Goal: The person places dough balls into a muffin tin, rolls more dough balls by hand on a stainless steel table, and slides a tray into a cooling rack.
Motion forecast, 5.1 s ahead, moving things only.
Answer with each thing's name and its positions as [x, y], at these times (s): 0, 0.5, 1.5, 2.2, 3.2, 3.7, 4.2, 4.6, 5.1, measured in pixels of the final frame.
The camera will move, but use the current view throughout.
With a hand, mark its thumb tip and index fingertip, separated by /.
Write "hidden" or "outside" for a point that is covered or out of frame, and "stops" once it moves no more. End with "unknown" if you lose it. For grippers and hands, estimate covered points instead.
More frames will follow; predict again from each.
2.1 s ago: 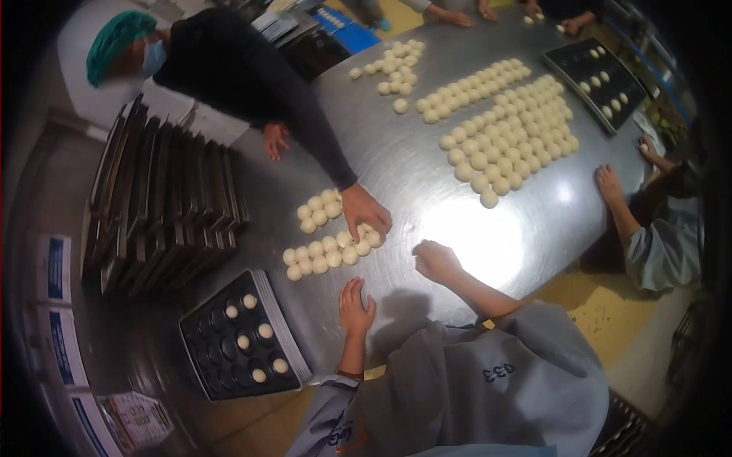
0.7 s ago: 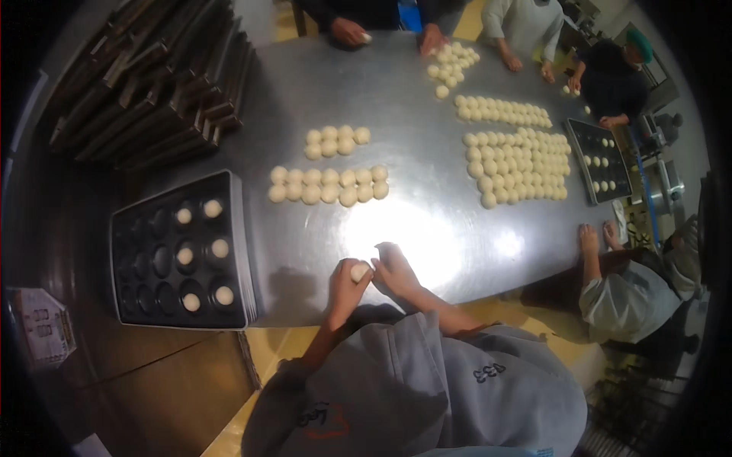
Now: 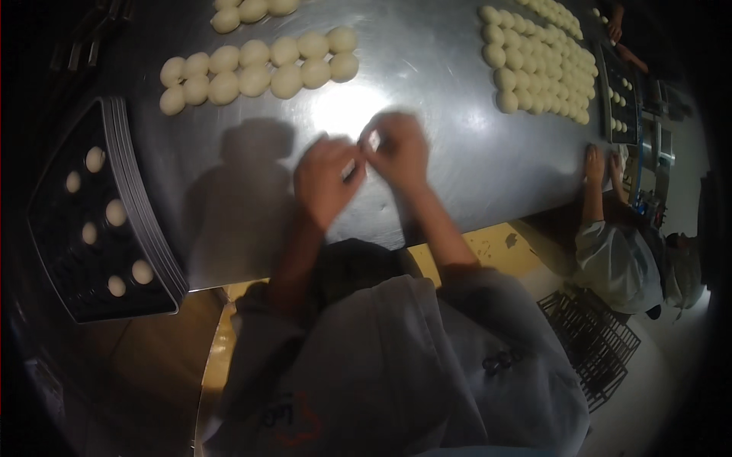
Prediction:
dough ball: [347, 170] [310, 206] [344, 154] [231, 242] [104, 282] [96, 286] stops
dough ball: [376, 141] [436, 201] [403, 152] [470, 170] [74, 247] stops
left hand: [348, 170]/[346, 167] [322, 195]/[321, 189] [348, 152]/[349, 143] [243, 255]/[223, 214] [114, 271]/[90, 267] [85, 256]/[64, 245] [311, 189]/[313, 167] [304, 188]/[304, 169] [305, 180]/[307, 162]
right hand: [378, 150]/[386, 144] [414, 188]/[419, 183] [399, 148]/[404, 140] [456, 168]/[459, 146] [98, 253]/[80, 241] [408, 178]/[424, 168] [487, 103]/[516, 101] [478, 101]/[506, 95] [493, 94]/[507, 94]

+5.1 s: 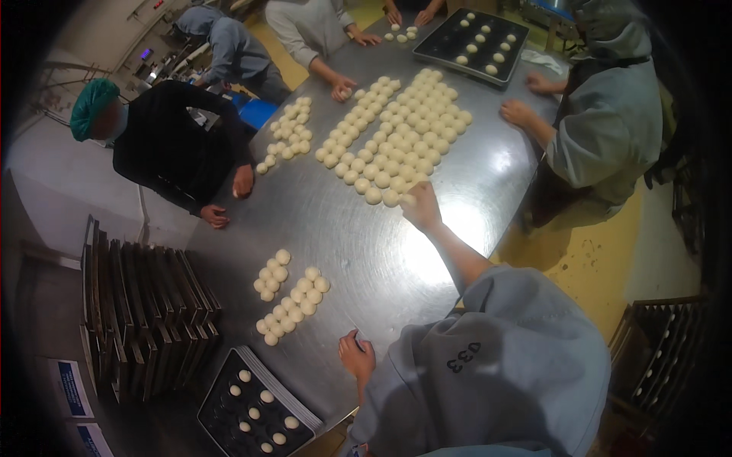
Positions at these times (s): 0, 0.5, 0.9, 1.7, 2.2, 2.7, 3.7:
dough ball: [407, 201] [416, 198] [417, 221] [419, 210] [407, 213] stops
dough ball: [273, 265] [273, 265] [273, 265] [273, 265] [273, 265] [286, 258] [330, 374]
dough ball: [282, 256] [282, 256] [282, 256] [282, 256] [282, 256] [299, 253] [387, 317]
left hand: [362, 341]/[356, 332] [365, 338]/[361, 330] [367, 338]/[364, 331] [372, 344]/[367, 337] [372, 344]/[367, 337] [374, 340]/[369, 337] [337, 360]/[331, 359]
right hand: [404, 205]/[410, 193] [411, 200]/[419, 192] [414, 222]/[419, 213] [409, 216]/[413, 204] [330, 243]/[322, 223] [295, 242]/[293, 244] [380, 320]/[375, 312]

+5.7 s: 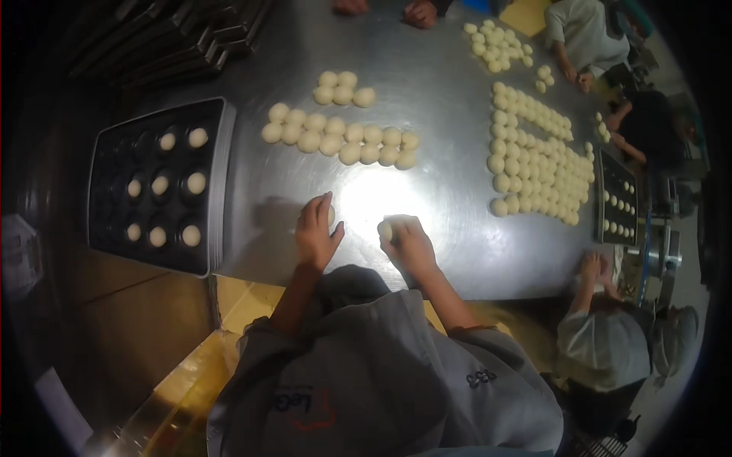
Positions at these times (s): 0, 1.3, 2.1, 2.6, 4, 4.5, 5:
dough ball: [329, 216] [131, 179] [115, 188] stops
dough ball: [385, 231] [143, 159] [141, 146] stops
dough ball: [272, 133] hidden hidden [278, 125] [308, 212] [344, 235] [315, 233]
dough ball: [291, 134] hidden hidden [296, 133] [410, 210] [368, 241] [418, 260]
left hand: [338, 224]/[330, 198] [138, 182]/[125, 175] [139, 246]/[132, 236] [291, 150]/[296, 125] [322, 221]/[323, 214] [348, 235]/[347, 228] [329, 229]/[327, 227]
right hand: [385, 242]/[390, 217] [152, 164]/[150, 144] [212, 192]/[206, 179] [378, 295]/[376, 288] [394, 223]/[403, 214] [366, 240]/[372, 231] [408, 255]/[412, 248]

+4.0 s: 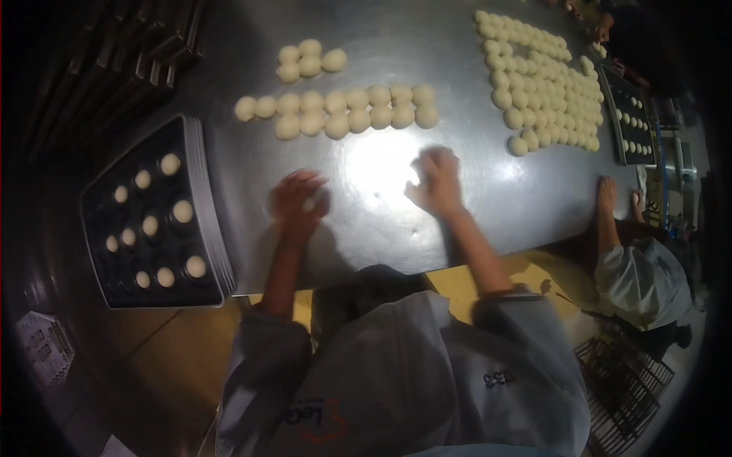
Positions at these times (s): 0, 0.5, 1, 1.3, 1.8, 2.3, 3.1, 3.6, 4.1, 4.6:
dough ball: [310, 202] [356, 217] [324, 223] [347, 225] [329, 226] [316, 211] [332, 215] [197, 250] [136, 264] [132, 267]
dough ball: [421, 171] [383, 217] [442, 224] [401, 226] [426, 217] [448, 202] [434, 207] [442, 137] [115, 221] [110, 195]
left hand: [328, 208]/[326, 200] [360, 215]/[357, 208] [338, 214]/[335, 213] [353, 213]/[354, 211] [341, 215]/[341, 209] [328, 204]/[326, 196] [338, 221]/[335, 196] [210, 257]/[196, 233] [143, 264]/[130, 260] [141, 263]/[128, 260]
right hand: [407, 190]/[414, 178] [381, 216]/[385, 205] [430, 221]/[433, 212] [399, 221]/[401, 216] [415, 211]/[419, 208] [432, 194]/[438, 191] [426, 217]/[431, 191] [437, 141]/[439, 120] [142, 206]/[131, 188] [128, 194]/[115, 179]

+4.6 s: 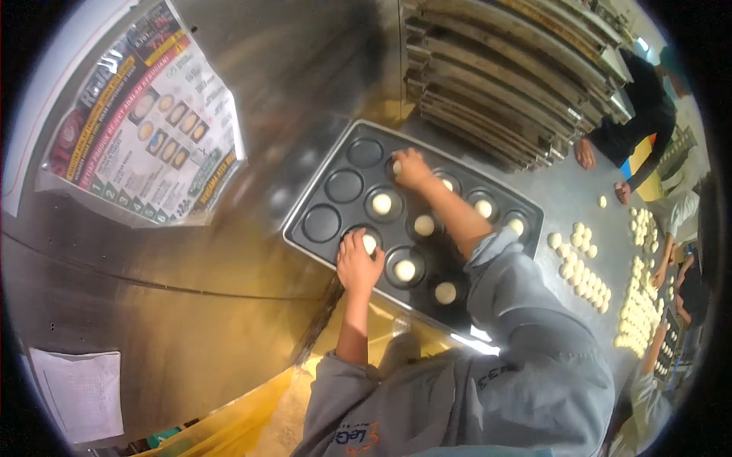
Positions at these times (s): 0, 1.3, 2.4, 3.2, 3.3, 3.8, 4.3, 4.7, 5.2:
dough ball: [367, 243] [363, 245] [408, 259] stops
dough ball: [567, 270] [567, 270] [560, 262] [538, 315] [533, 331] [549, 314] [542, 336] [547, 317] [563, 326]
dough ball: [572, 259] [572, 259] [567, 255] [596, 344] [573, 359] [582, 331] [571, 360] [586, 354] [577, 333]
left hand: [377, 249]/[362, 232] [360, 249]/[351, 235] [414, 296]/[406, 282] [535, 319]/[528, 311] [525, 319]/[523, 307] [539, 323]/[544, 318] [539, 334]/[542, 330] [544, 317]/[545, 314] [554, 327]/[556, 323]
right hand: [396, 182]/[395, 157] [543, 312]/[548, 308] [549, 265]/[560, 253] [582, 342]/[581, 338] [568, 353]/[572, 349] [567, 333]/[572, 333] [562, 352]/[567, 350] [572, 348]/[577, 345] [568, 336]/[572, 335]

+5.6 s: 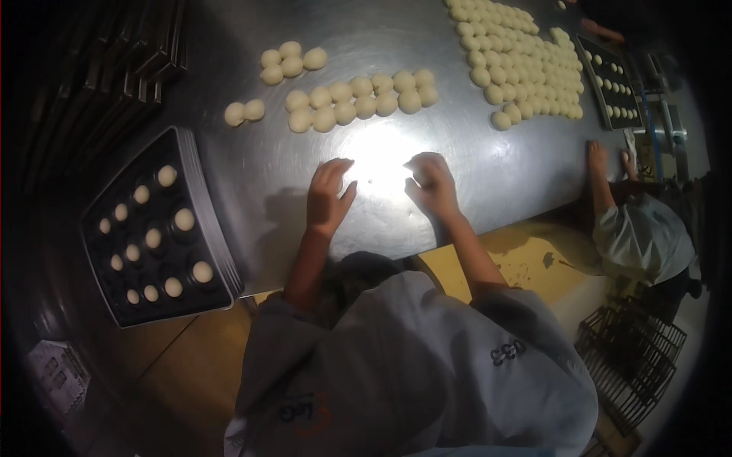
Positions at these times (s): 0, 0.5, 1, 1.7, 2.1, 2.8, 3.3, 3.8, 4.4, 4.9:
dough ball: [343, 184] [331, 171] [114, 323] [114, 306] [113, 302] stops
dough ball: [420, 177] [431, 164] [232, 225] [105, 268] stops
dough ball: [254, 110] [254, 110] [254, 110] [254, 110] [254, 110] [290, 175] [362, 209] [351, 160] [339, 208] [377, 181]
left hand: [350, 185]/[345, 161] [343, 183]/[342, 159] [137, 301]/[119, 299] [131, 292]/[119, 291] [126, 295]/[118, 292] [160, 299]/[140, 310] [160, 304]/[145, 307] [158, 301]/[147, 302] [157, 302]/[148, 303] [159, 301]/[152, 299]
right hand: [412, 182]/[416, 163] [426, 168]/[430, 153] [256, 218]/[247, 194] [125, 262]/[110, 254] [211, 170]/[208, 154] [291, 182]/[290, 160] [349, 211]/[348, 203] [341, 171]/[345, 161] [331, 205]/[334, 199] [369, 177]/[372, 174]

